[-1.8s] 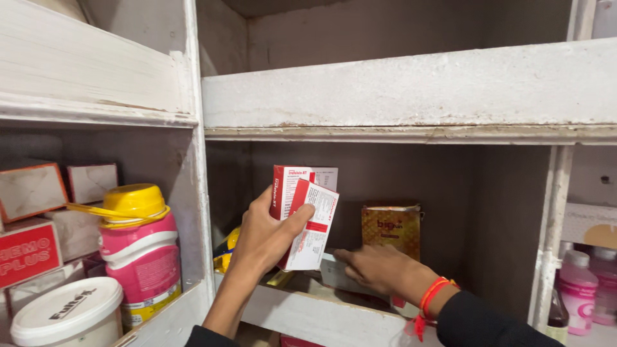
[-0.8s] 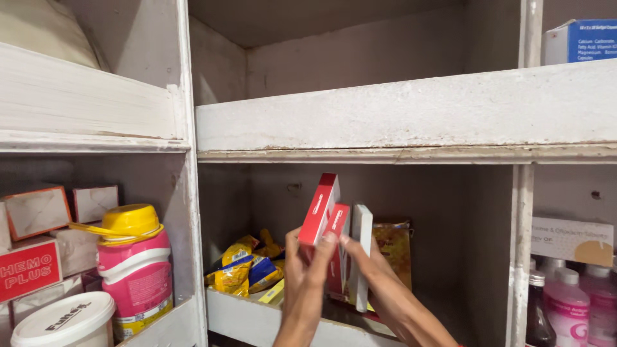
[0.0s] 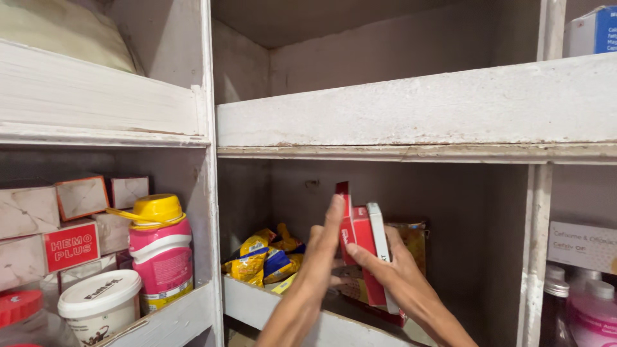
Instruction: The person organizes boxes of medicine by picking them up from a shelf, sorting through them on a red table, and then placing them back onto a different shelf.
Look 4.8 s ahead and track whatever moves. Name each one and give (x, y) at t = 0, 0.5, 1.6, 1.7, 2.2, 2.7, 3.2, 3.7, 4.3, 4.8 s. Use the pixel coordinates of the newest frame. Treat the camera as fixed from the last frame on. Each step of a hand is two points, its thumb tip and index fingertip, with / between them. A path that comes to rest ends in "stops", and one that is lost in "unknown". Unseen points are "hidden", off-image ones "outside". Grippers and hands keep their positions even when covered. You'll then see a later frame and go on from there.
pair of red and white medicine boxes: (359, 241) (382, 242) (434, 223) (437, 227) (434, 225) (432, 225) (430, 228) (430, 233) (402, 330) outside
flat white medicine box with red corner: (383, 255) (411, 247) (448, 257) (449, 261) (448, 262) (446, 263) (447, 268) (449, 274) (452, 323) outside
red and white Trufolvin box: (382, 304) (382, 304) (382, 304) (382, 304) (382, 304) (395, 299) (391, 292) (354, 279) (422, 326) hidden
left hand: (333, 209)/(339, 233) (375, 240)/(360, 217) (364, 216)/(353, 225) (355, 290)/(349, 287) (351, 307)/(358, 291) (379, 324)/(363, 300) (392, 335)/(372, 294) (377, 290)/(348, 252) outside/(325, 239) outside
right hand: (349, 247)/(368, 228) (382, 230)/(371, 231) (475, 218)/(443, 206) (476, 217)/(444, 205) (475, 217)/(443, 207) (472, 214)/(440, 206) (474, 217)/(441, 204) (473, 222)/(437, 210) (434, 285)/(388, 266) outside

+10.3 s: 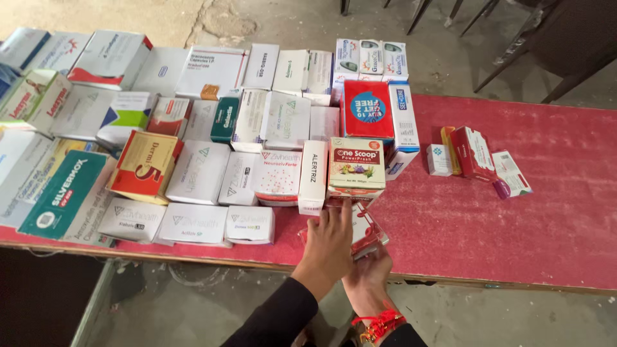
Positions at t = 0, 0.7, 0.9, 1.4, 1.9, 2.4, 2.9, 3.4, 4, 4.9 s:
pair of red and white medicine boxes: (364, 243) (349, 250) (349, 251) (357, 247) hidden hidden hidden hidden hidden hidden
flat white medicine box with red corner: (371, 249) (363, 251) (361, 252) (356, 253) hidden hidden hidden hidden hidden hidden
red and white Trufolvin box: (355, 229) (343, 234) (340, 236) (352, 230) (369, 211) (369, 211) (369, 211) (369, 211) hidden hidden
red and white tablet box: (463, 153) (463, 153) (463, 153) (463, 153) (463, 153) (468, 142) (531, 158) (500, 147) (456, 182) hidden
red and white tablet box: (478, 152) (478, 152) (478, 152) (478, 152) (478, 152) (474, 142) (513, 168) (564, 137) (492, 163) (389, 211)
small white box with blue logo: (439, 159) (439, 159) (439, 159) (439, 159) (439, 159) (439, 159) (439, 159) (439, 159) (439, 159) (423, 164)
left hand: (348, 256)/(344, 198) (339, 263)/(341, 211) (338, 261)/(345, 210) (333, 250)/(344, 208) (407, 217)/(403, 191) (402, 190)/(391, 180) (424, 193)/(395, 188) (431, 178)/(387, 143) (378, 222)/(367, 169) (446, 171)/(430, 155)
right hand: (371, 241)/(364, 229) (341, 260)/(336, 259) (340, 263)/(335, 265) (376, 255)/(375, 258) (440, 208)/(445, 205) (402, 188)/(433, 160) (444, 212)/(436, 191) (452, 178)/(445, 138) (428, 215)/(427, 157) (447, 191)/(455, 169)

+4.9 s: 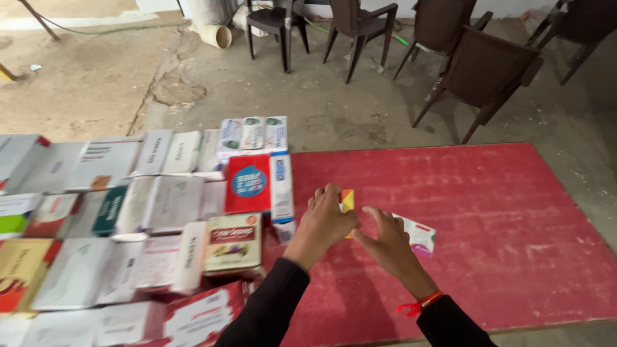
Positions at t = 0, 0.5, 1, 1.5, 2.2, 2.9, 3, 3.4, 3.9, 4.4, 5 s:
small white box with blue logo: (317, 214) (321, 211) (280, 207) (182, 219) hidden hidden hidden hidden hidden hidden hidden
narrow yellow and orange box: (347, 204) (343, 199) (301, 205) (165, 232) hidden hidden hidden hidden hidden hidden hidden
white and pink medicine box: (416, 234) (416, 234) (360, 225) (125, 249) hidden hidden hidden hidden hidden hidden hidden
left hand: (348, 217)/(336, 199) (339, 230)/(302, 198) (313, 222)/(274, 190) (217, 226)/(176, 216) (229, 236)/(222, 212) unknown
right hand: (354, 237)/(367, 210) (351, 226)/(372, 204) (354, 227)/(373, 207) (234, 202)/(281, 169) (300, 263)/(307, 224) unknown

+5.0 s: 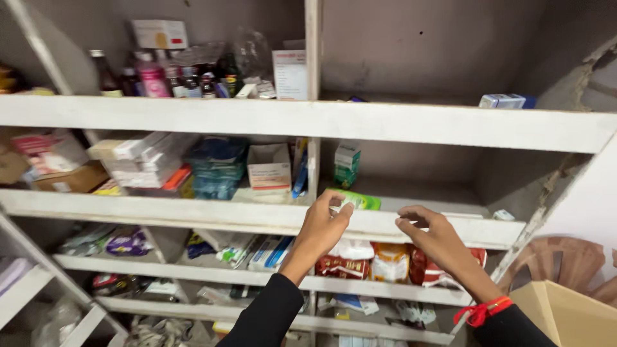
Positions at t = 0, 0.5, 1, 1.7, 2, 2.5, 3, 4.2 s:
teal and white medicine box: (346, 165) (357, 163) (358, 188) (379, 178) (381, 171) (387, 175) (380, 189) (370, 168)
lime green box: (355, 200) (355, 200) (377, 201) (406, 177) (415, 168) (413, 167) (406, 177) (401, 162)
slim white medicine box: (463, 216) (463, 216) (463, 216) (463, 216) (463, 216) (463, 216) (463, 216) (467, 192)
left hand: (351, 205)/(343, 199) (382, 163)/(353, 152) (368, 163)/(358, 159) (400, 159)/(384, 164) (401, 159)/(381, 155) (409, 171)/(381, 152) (389, 177)/(379, 161) (415, 161)/(409, 148)
right hand: (403, 225)/(402, 216) (390, 213)/(395, 195) (392, 197)/(392, 195) (412, 147)/(407, 148) (428, 145)/(425, 158) (409, 147)/(414, 158) (405, 137)/(406, 144) (451, 179)/(446, 168)

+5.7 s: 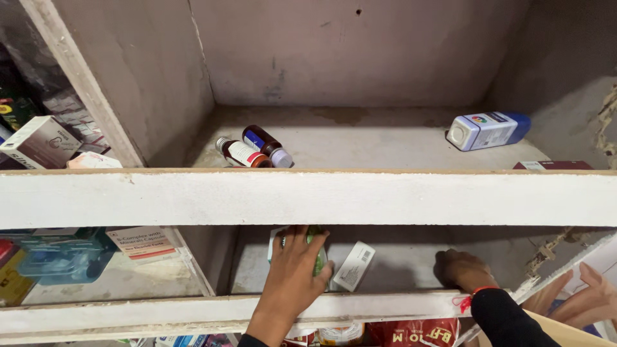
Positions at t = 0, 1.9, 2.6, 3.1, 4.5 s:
small white and green box: hidden hidden (356, 92) (226, 116) (255, 164)
blue and white bottle: (488, 130) (488, 130) (488, 130) (453, 171) (274, 161)
left hand: (330, 265)/(323, 234) (357, 257)/(337, 210) (351, 126)/(326, 82) (236, 140)/(217, 133) (242, 199)/(243, 158)
right hand: (445, 270)/(443, 269) (377, 245)/(379, 223) (462, 108)/(484, 76) (418, 157)/(444, 155) (268, 195)/(276, 148)

